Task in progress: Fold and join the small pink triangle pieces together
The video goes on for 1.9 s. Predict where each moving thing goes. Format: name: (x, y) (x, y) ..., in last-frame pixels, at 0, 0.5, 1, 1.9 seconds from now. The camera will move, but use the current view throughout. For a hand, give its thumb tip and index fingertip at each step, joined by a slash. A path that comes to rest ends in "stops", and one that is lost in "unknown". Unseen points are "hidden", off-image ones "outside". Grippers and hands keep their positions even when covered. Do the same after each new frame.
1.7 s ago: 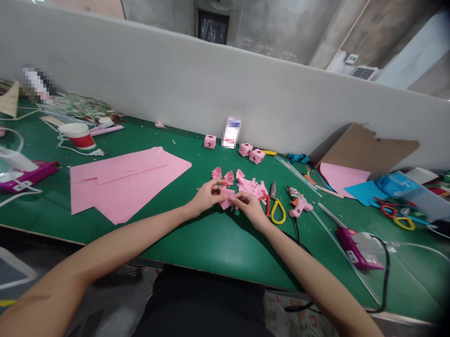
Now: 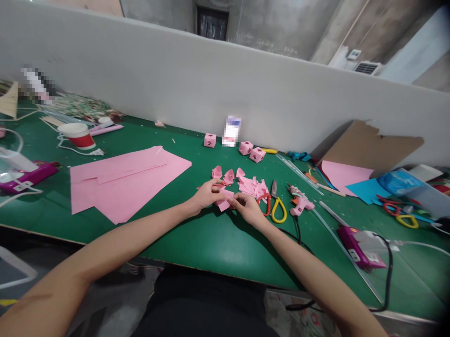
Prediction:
right hand: (228, 199)/(231, 205) (228, 200)/(229, 204) (236, 192)/(235, 198) (234, 194)/(230, 197)

